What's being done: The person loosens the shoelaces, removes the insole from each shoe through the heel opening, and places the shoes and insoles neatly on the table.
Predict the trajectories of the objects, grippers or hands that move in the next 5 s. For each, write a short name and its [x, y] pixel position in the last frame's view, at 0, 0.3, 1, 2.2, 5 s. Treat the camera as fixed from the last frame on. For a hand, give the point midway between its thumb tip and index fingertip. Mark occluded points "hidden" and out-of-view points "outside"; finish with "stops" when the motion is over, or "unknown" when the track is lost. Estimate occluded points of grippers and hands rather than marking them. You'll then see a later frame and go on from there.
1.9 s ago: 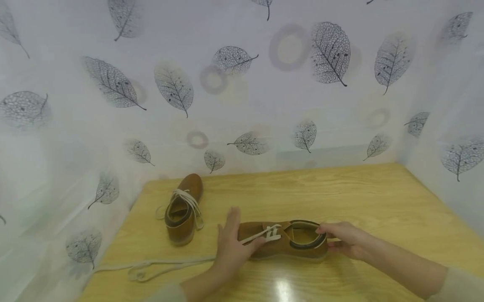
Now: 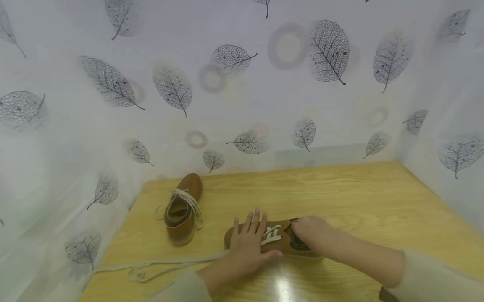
tan insole: hidden hidden [299, 232] [315, 224] hidden
right hand: [306, 240] [301, 242] [292, 226] [329, 216] unknown

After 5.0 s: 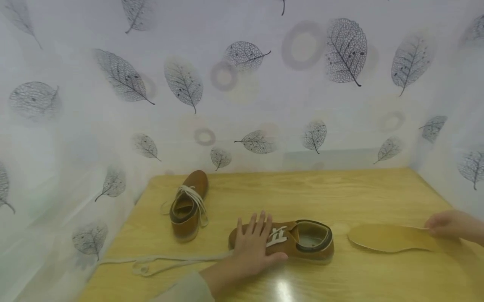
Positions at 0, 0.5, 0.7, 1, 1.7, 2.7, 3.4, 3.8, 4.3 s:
brown leather shoe: [281, 241] [283, 241] [283, 241] [283, 241] [283, 241] [284, 233] [292, 211] [301, 204] [313, 201]
left hand: [279, 235] [274, 232] [276, 229] [277, 222] [300, 255] [301, 242] [295, 218] [302, 209] [314, 205]

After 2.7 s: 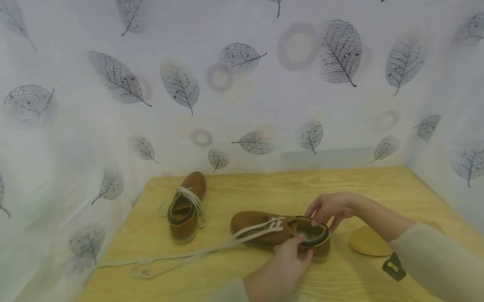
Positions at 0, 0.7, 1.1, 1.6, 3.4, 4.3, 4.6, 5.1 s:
brown leather shoe: [281, 233] [290, 211] [298, 204] [310, 201] [342, 198] stops
left hand: [298, 242] [292, 218] [300, 209] [311, 205] [337, 201] [295, 196] [276, 195] [239, 193]
right hand: [309, 225] [315, 213] [320, 211] [330, 207] [364, 200] [339, 191] [324, 192] [294, 194]

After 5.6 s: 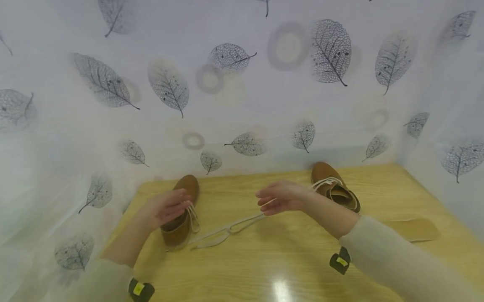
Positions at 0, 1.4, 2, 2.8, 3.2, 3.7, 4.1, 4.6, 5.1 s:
brown leather shoe: [180, 211] [180, 212] [185, 213] [197, 219] [205, 223] [213, 228] [219, 231] [223, 233] [234, 242]
cream shoelace: [192, 213] [192, 213] [180, 202] [185, 208] [192, 211] [198, 219] [207, 220] [210, 218] [226, 229]
left hand: [186, 193] [165, 214] [174, 217] [185, 224] [194, 227] [203, 234] [212, 240] [216, 241] [230, 234]
right hand: [258, 196] [184, 222] [193, 223] [205, 229] [212, 235] [224, 243] [234, 244] [251, 244] [259, 252]

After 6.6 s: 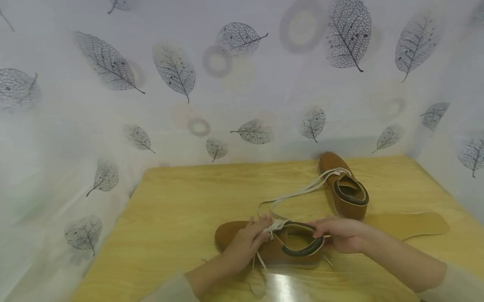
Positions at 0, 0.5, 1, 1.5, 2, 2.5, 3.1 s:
cream shoelace: [268, 232] [260, 236] [253, 231] [243, 237] [241, 241] [243, 232] [243, 233]
left hand: [272, 227] [264, 231] [249, 234] [222, 253] [194, 262] [190, 238] [176, 240]

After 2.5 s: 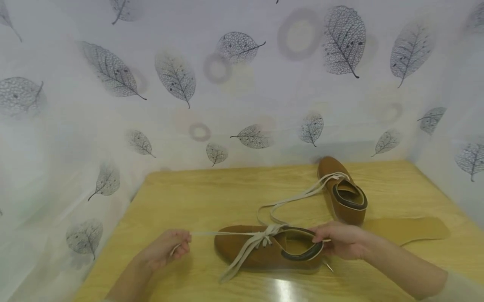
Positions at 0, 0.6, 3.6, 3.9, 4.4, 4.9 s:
left hand: [190, 242] [176, 244] [140, 229] [162, 226] [194, 218] [233, 214]
right hand: [307, 240] [307, 240] [316, 241] stops

